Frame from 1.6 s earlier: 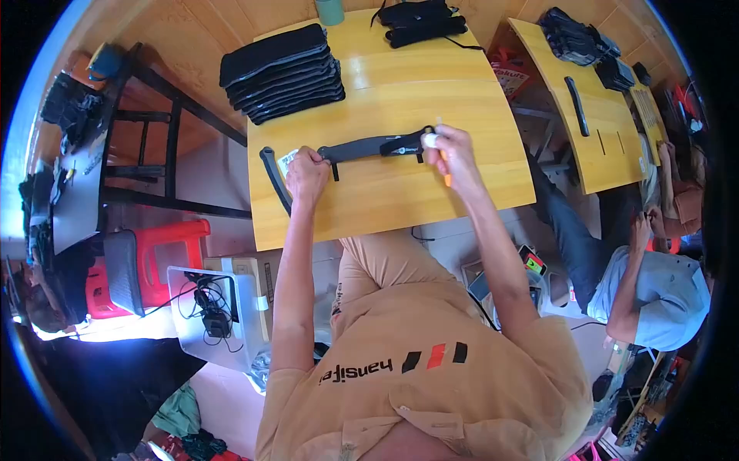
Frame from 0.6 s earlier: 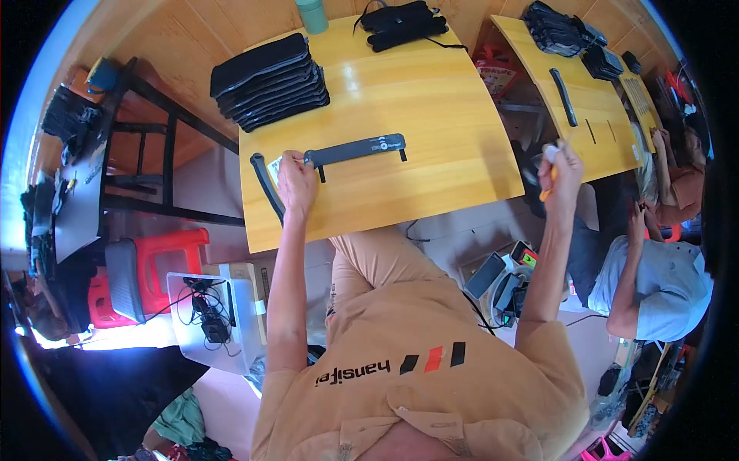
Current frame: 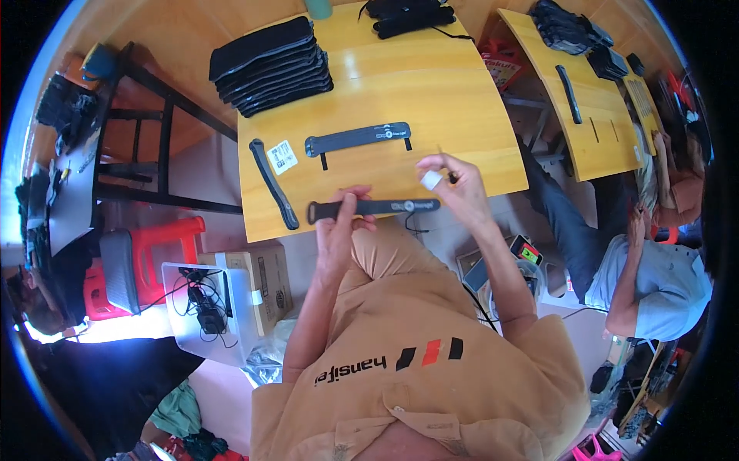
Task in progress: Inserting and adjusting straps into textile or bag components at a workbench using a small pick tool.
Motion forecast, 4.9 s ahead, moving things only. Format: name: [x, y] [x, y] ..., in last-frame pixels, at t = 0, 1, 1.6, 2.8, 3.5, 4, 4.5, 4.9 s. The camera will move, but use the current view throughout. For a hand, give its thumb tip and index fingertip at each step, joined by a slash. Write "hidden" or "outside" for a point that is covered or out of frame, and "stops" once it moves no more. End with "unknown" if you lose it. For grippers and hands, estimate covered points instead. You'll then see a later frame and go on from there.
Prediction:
orange-handled pick tool: [449, 174] [447, 160] [431, 134] [429, 134] [426, 134] [423, 132] stops
black strap with white logo: [374, 207] [364, 163] [356, 142] stops
left hand: [351, 195]/[367, 190] [308, 175]/[313, 171] [311, 156]/[309, 156] stops
right hand: [423, 178]/[419, 168] [426, 158]/[424, 156] [413, 140]/[411, 137] stops

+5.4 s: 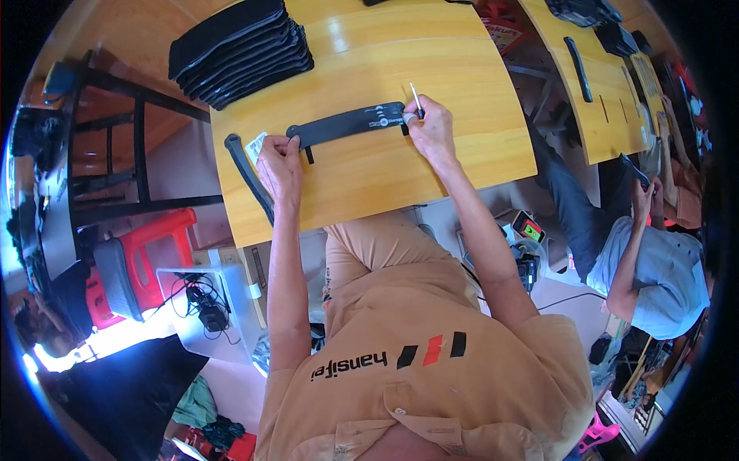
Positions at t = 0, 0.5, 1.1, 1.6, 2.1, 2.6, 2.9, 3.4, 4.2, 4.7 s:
orange-handled pick tool: [418, 109] [421, 106] hidden hidden hidden [366, 223] [364, 236] [379, 249] [407, 273] [402, 262]
bundle of black straps: [251, 179] [251, 179] [251, 179] [251, 179] [251, 179] [267, 197] [279, 203] [269, 207] [263, 208] [261, 203]
left hand: [295, 139]/[288, 144] [291, 139]/[283, 141] [394, 160]/[377, 115] [377, 157]/[343, 116] [275, 181]/[232, 176] [282, 209]/[291, 209] [302, 221]/[314, 208] [301, 219]/[316, 202] [306, 225]/[317, 203] [317, 225]/[321, 204]
right hand: [413, 115]/[410, 113] [414, 114]/[410, 112] [408, 129]/[398, 112] [408, 126]/[399, 110] [413, 124]/[402, 109] [346, 226]/[330, 209] [337, 245]/[317, 225] [385, 242]/[355, 214] [382, 253]/[345, 219] [400, 252]/[349, 223]

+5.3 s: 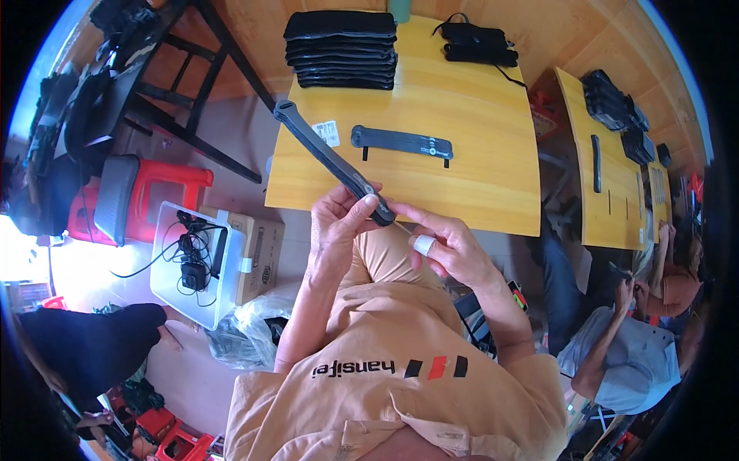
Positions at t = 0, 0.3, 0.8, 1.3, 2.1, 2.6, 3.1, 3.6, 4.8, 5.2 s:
orange-handled pick tool: [425, 251] [424, 251] [415, 239] [406, 226] hidden hidden hidden hidden hidden hidden
bundle of black straps: [331, 160] [329, 159] [328, 159] [334, 161] [368, 195] [347, 164] [343, 164] [336, 169] stops
left hand: [370, 196]/[375, 186] [374, 198]/[376, 187] [380, 199]/[375, 187] [375, 196]/[375, 190] [374, 211]/[377, 236] [348, 206]/[353, 216] [351, 210]/[376, 209] [362, 206]/[379, 209] [376, 206]/[384, 202] [377, 200]/[384, 201]
right hand: [426, 246]/[394, 205] [427, 247]/[393, 206] [418, 240]/[392, 209] [411, 235]/[390, 208] [406, 228]/[389, 206] [398, 241]/[369, 210] [403, 246]/[374, 224] [414, 239]/[390, 212] [419, 243]/[389, 208] [410, 231]/[392, 201]

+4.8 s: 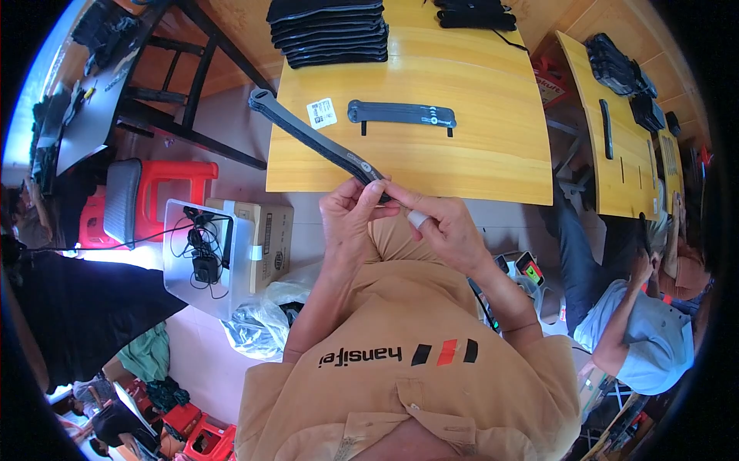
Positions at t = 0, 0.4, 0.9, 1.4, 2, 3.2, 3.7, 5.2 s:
orange-handled pick tool: hidden hidden hidden [398, 206] [401, 205] [404, 215] [427, 230] [607, 150]
bundle of black straps: [320, 144] [323, 145] [332, 141] [325, 144] [330, 140] [360, 158] [385, 188] [285, 178]
black strap with white logo: hidden hidden hidden hidden hidden hidden [405, 232] [581, 136]
left hand: [376, 181]/[384, 176] [376, 174]/[385, 176] [382, 190]/[379, 201] [374, 186]/[376, 206] [379, 187]/[378, 209] [374, 214]/[374, 237] [378, 229]/[364, 264] [258, 225]/[268, 245]
right hand: [424, 217]/[389, 182] [414, 205]/[391, 175] [412, 210]/[387, 185] [409, 211]/[383, 182] [405, 211]/[382, 178] [383, 230]/[393, 224] [406, 227]/[421, 245] [614, 116]/[602, 122]

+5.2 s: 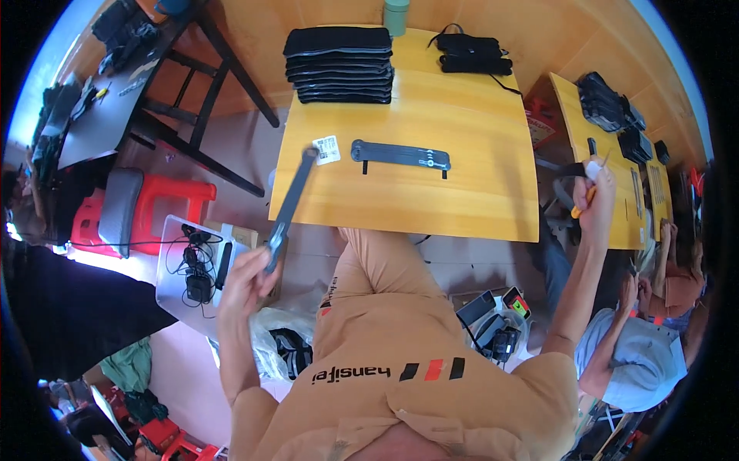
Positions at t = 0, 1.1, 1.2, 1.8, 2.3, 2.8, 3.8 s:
orange-handled pick tool: [589, 190] [481, 222] [480, 223] [469, 181] [466, 175] stops
bundle of black straps: [290, 209] [311, 164] stops
black strap with white logo: [566, 179] [419, 231] [415, 231] [407, 164] [405, 158] stops
left hand: [264, 251]/[271, 271] [400, 253]/[393, 248] [391, 250]/[383, 247] [355, 164]/[354, 165] [357, 160]/[351, 161] stops
right hand: [597, 159]/[586, 165] [457, 227]/[448, 212] [457, 228]/[450, 215] [449, 174]/[450, 171] stops

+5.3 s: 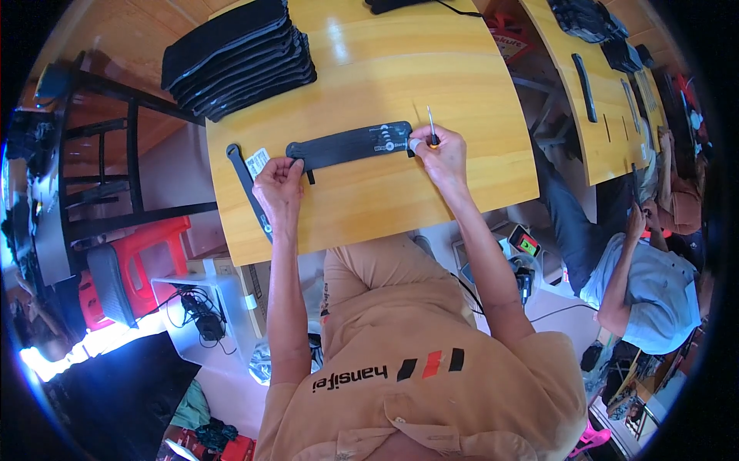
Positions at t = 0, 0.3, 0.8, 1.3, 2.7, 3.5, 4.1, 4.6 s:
orange-handled pick tool: [433, 135] [430, 132] [440, 129] hidden hidden [386, 290] stops
bundle of black straps: [249, 190] [249, 190] [249, 190] [249, 190] [263, 225] [270, 251] [267, 256] [263, 259]
left hand: [301, 161]/[296, 165] [299, 160]/[290, 162] [297, 162]/[283, 152] [407, 179]/[387, 133] [285, 228]/[282, 216] [306, 263]/[319, 242] [313, 268]/[321, 248] [318, 270]/[321, 249]
right hand: [414, 143]/[413, 139] [412, 138]/[414, 137] [425, 137]/[418, 129] [423, 145]/[410, 128] [382, 208]/[366, 186] [389, 290]/[358, 261] [387, 296]/[350, 273] [385, 293]/[354, 269]

